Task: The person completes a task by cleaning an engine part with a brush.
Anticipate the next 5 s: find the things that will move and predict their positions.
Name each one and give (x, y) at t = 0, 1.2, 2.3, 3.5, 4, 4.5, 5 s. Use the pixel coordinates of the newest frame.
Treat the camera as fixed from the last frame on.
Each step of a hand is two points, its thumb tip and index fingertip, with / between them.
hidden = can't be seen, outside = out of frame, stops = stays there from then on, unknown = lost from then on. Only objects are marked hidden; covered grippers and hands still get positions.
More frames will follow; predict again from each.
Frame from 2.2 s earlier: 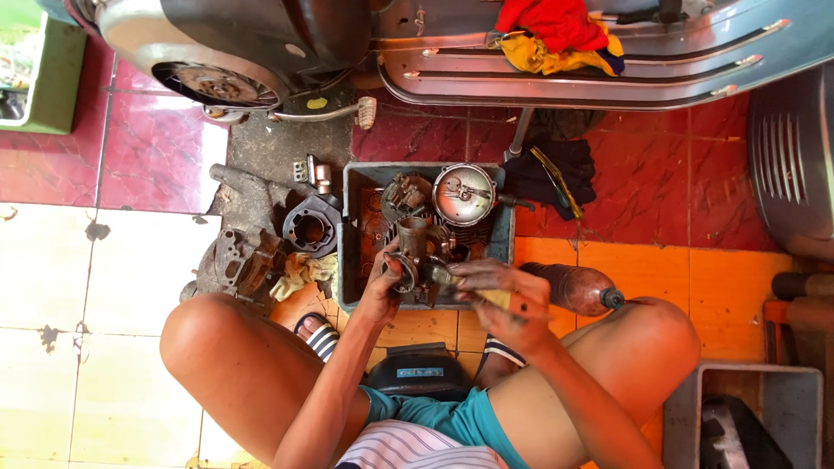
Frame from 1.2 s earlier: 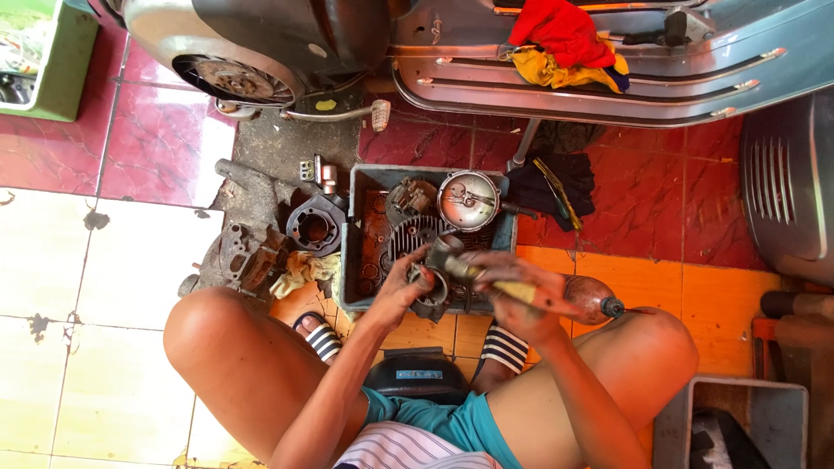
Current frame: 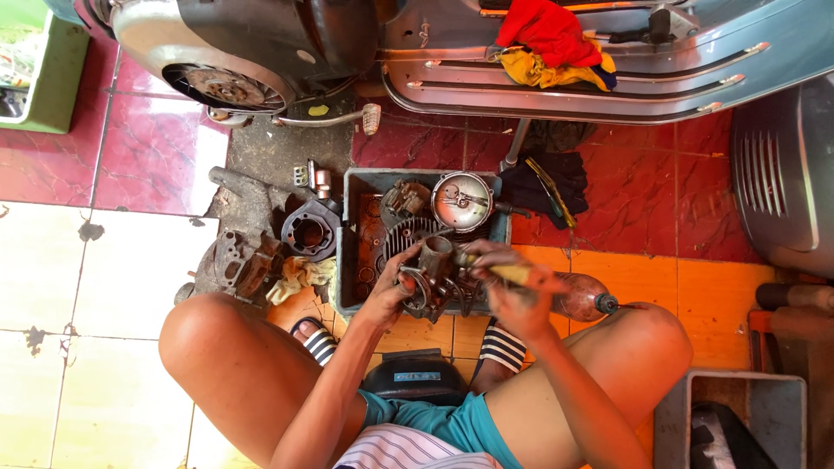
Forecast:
metal carburetor: (430, 276) (422, 275) (402, 250) (391, 265) (405, 265) (401, 263) (397, 264)
paintbrush with red-tipped wooden handle: (508, 272) (509, 282) (495, 297) (483, 317) (461, 348) (470, 336) (472, 319)
left hand: (406, 276)/(417, 246) (405, 254)/(439, 238) (384, 253)/(404, 252) (375, 256)/(376, 248) (398, 252)/(391, 244) (387, 252)/(396, 246) (385, 254)/(394, 246)
right hand: (471, 267)/(472, 267) (486, 270)/(483, 273) (459, 287)/(472, 283) (438, 303)/(444, 300) (439, 346)/(433, 337) (447, 328)/(439, 320) (449, 312)/(448, 303)

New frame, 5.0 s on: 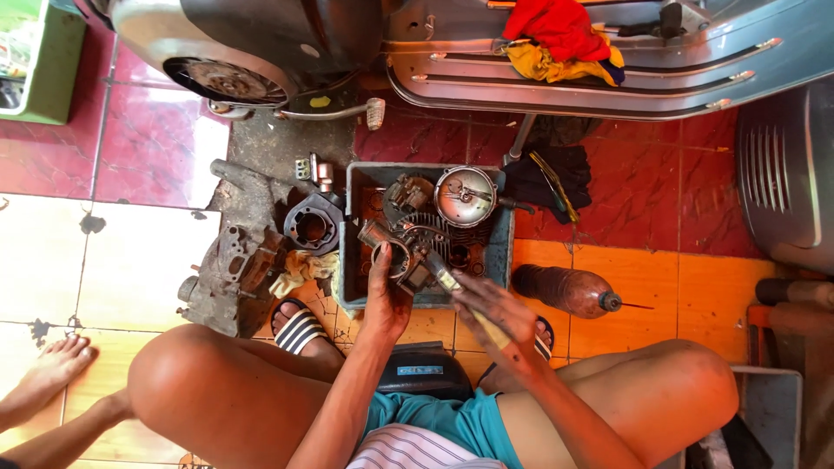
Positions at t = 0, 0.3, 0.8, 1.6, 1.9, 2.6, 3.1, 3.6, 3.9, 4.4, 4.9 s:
metal carburetor: (400, 257) (398, 253) (403, 249) (407, 255) (407, 252) (410, 265) (406, 264) (403, 268) (405, 270) (403, 269) (443, 283)
paintbrush with red-tipped wooden handle: (477, 313) (467, 313) (474, 313) (469, 338) (470, 336) (497, 313) (493, 316) (495, 313) (498, 316) (491, 320) (542, 298)
left hand: (387, 247)/(396, 238) (388, 245)/(398, 238) (388, 239)/(400, 225) (368, 236)/(411, 232) (373, 236)/(414, 234) (366, 249)/(416, 233) (369, 270)/(412, 224) (371, 284)/(396, 270) (370, 276)/(404, 282) (349, 264)/(397, 280) (457, 337)/(440, 236)
right hand: (453, 306)/(452, 296) (450, 311)/(444, 301) (463, 299)/(464, 279) (453, 329)/(442, 316) (452, 324)/(445, 313) (465, 300)/(469, 292) (467, 311)/(470, 303) (471, 303)/(470, 297) (472, 306)/(473, 299) (464, 315)/(468, 307) (491, 283)/(492, 280)

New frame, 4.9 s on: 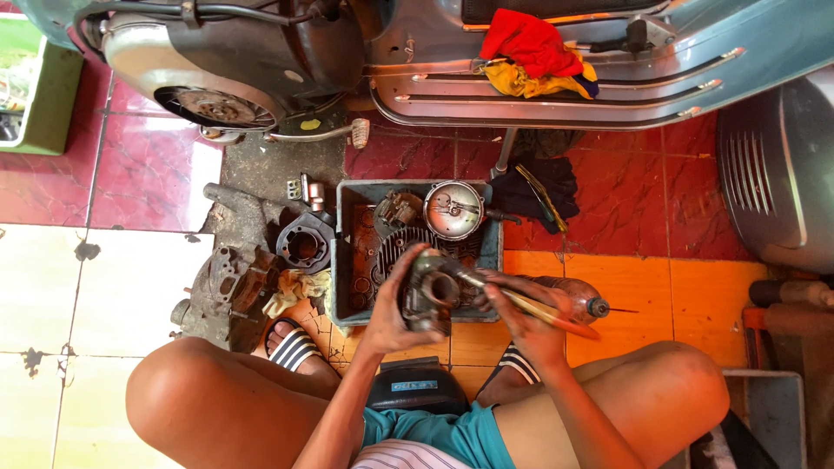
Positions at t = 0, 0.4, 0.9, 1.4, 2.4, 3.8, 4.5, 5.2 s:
metal carburetor: (431, 292) (441, 298) (430, 285) (420, 279) (412, 274) (426, 274) (420, 272) (418, 274)
paintbrush with red-tipped wooden handle: (528, 304) (523, 287) (505, 321) (473, 340) (487, 318) (499, 320) (504, 318) (500, 307)
left hand: (446, 345)/(428, 247) (461, 341)/(437, 249) (451, 323)/(426, 244) (426, 320)/(422, 247) (433, 307)/(415, 239) (447, 312)/(412, 241) (442, 305)/(411, 239) (425, 277)/(400, 260)
right hand: (477, 291)/(479, 288) (493, 281)/(490, 278) (476, 322)/(476, 318) (454, 332)/(441, 322) (452, 309)/(446, 301) (473, 314)/(471, 311) (464, 311)/(465, 307) (465, 295)/(469, 283)

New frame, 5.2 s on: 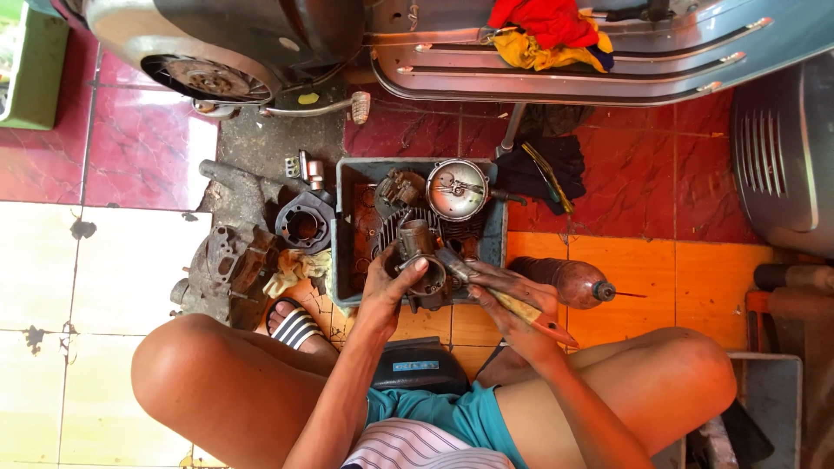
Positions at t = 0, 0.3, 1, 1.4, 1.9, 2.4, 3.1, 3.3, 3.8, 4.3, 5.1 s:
metal carburetor: (420, 261) (414, 258) (400, 243) (402, 250) (407, 251) (401, 256) (400, 258) (399, 255) (396, 261) (398, 257) (400, 254)
paintbrush with red-tipped wooden handle: (506, 298) (510, 300) (491, 322) (481, 325) (482, 328) (488, 315) (468, 320) (468, 325) (461, 339) (447, 350) (443, 341)
left hand: (427, 265)/(401, 246) (430, 258)/(403, 242) (427, 253)/(373, 228) (430, 263)/(374, 230) (432, 271)/(373, 230) (384, 248)/(372, 256) (380, 249)/(383, 256) (378, 249)/(384, 248) (365, 248)/(394, 239) (353, 252)/(393, 236) (366, 237)/(398, 241)
right hand: (469, 286)/(474, 274) (470, 287)/(471, 280) (458, 311)/(457, 305) (457, 321)/(450, 312) (447, 322)/(446, 312) (464, 306)/(466, 298) (454, 322)/(456, 314) (450, 325)/(452, 314) (441, 329)/(439, 309) (426, 343)/(419, 321) (429, 329)/(417, 323)

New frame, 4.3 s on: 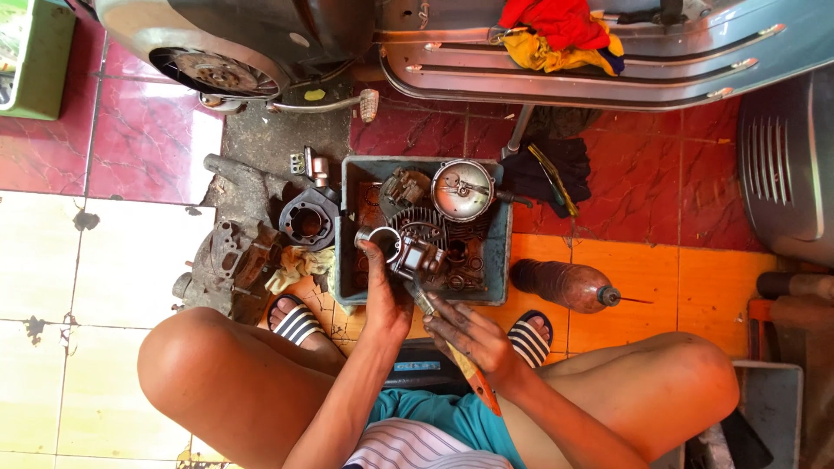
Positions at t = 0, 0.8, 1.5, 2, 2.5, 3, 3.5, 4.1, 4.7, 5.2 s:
metal carburetor: (407, 253) (408, 250) (407, 249) (412, 263) (413, 266) (419, 274) (437, 287) (433, 292) (436, 292) (446, 297)
paintbrush with red-tipped wooden handle: (455, 347) (451, 337) (479, 317) (508, 299) (514, 292) (503, 315) (536, 301) (519, 310) (534, 299) (522, 310)
left hand: (362, 246)/(401, 232) (375, 232)/(405, 237) (374, 235)/(407, 240) (389, 244)/(411, 243) (368, 254)/(400, 253) (413, 273)/(421, 258) (446, 324)/(443, 240) (441, 327)/(453, 249) (427, 319)/(457, 257) (444, 320)/(465, 253)
right hand: (433, 339)/(427, 317) (437, 325)/(425, 319) (460, 312)/(456, 299) (475, 281)/(476, 278) (484, 278)/(481, 273) (467, 301)/(474, 299) (492, 291)/(498, 286) (476, 298)/(478, 293) (494, 298)/(491, 291) (483, 303)/(479, 301)

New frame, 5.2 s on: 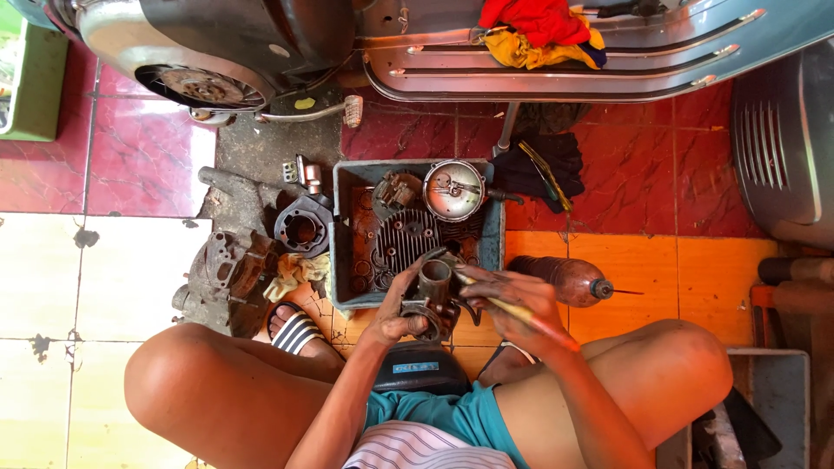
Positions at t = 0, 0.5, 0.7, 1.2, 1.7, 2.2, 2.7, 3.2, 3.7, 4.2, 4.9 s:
metal carburetor: (434, 297) (422, 291) (422, 293) (416, 287) (398, 275) (392, 271) (392, 270) (384, 267) (383, 259) (398, 261) (403, 257)
paintbrush with red-tipped wooden handle: (508, 306) (508, 308) (517, 308) (521, 297) (494, 331) (470, 339) (475, 325) (469, 333) (484, 320) (478, 324) (485, 308)
left hand: (433, 320)/(452, 252) (416, 311)/(438, 271) (428, 310)/(441, 263) (397, 290)/(408, 266) (342, 262)/(390, 261) (345, 248)/(398, 231) (349, 257)/(393, 232) (338, 257)/(387, 229) (341, 257)/(381, 235) (389, 262)/(394, 246) (390, 265)/(395, 246)
right hand: (470, 301)/(466, 299) (474, 306)/(472, 304) (481, 304)/(477, 299) (486, 302)/(480, 295) (454, 317)/(456, 313) (443, 327)/(440, 324) (446, 320)/(445, 312) (438, 322)/(436, 324) (460, 313)/(459, 308) (443, 319)/(442, 319) (454, 305)/(454, 304)

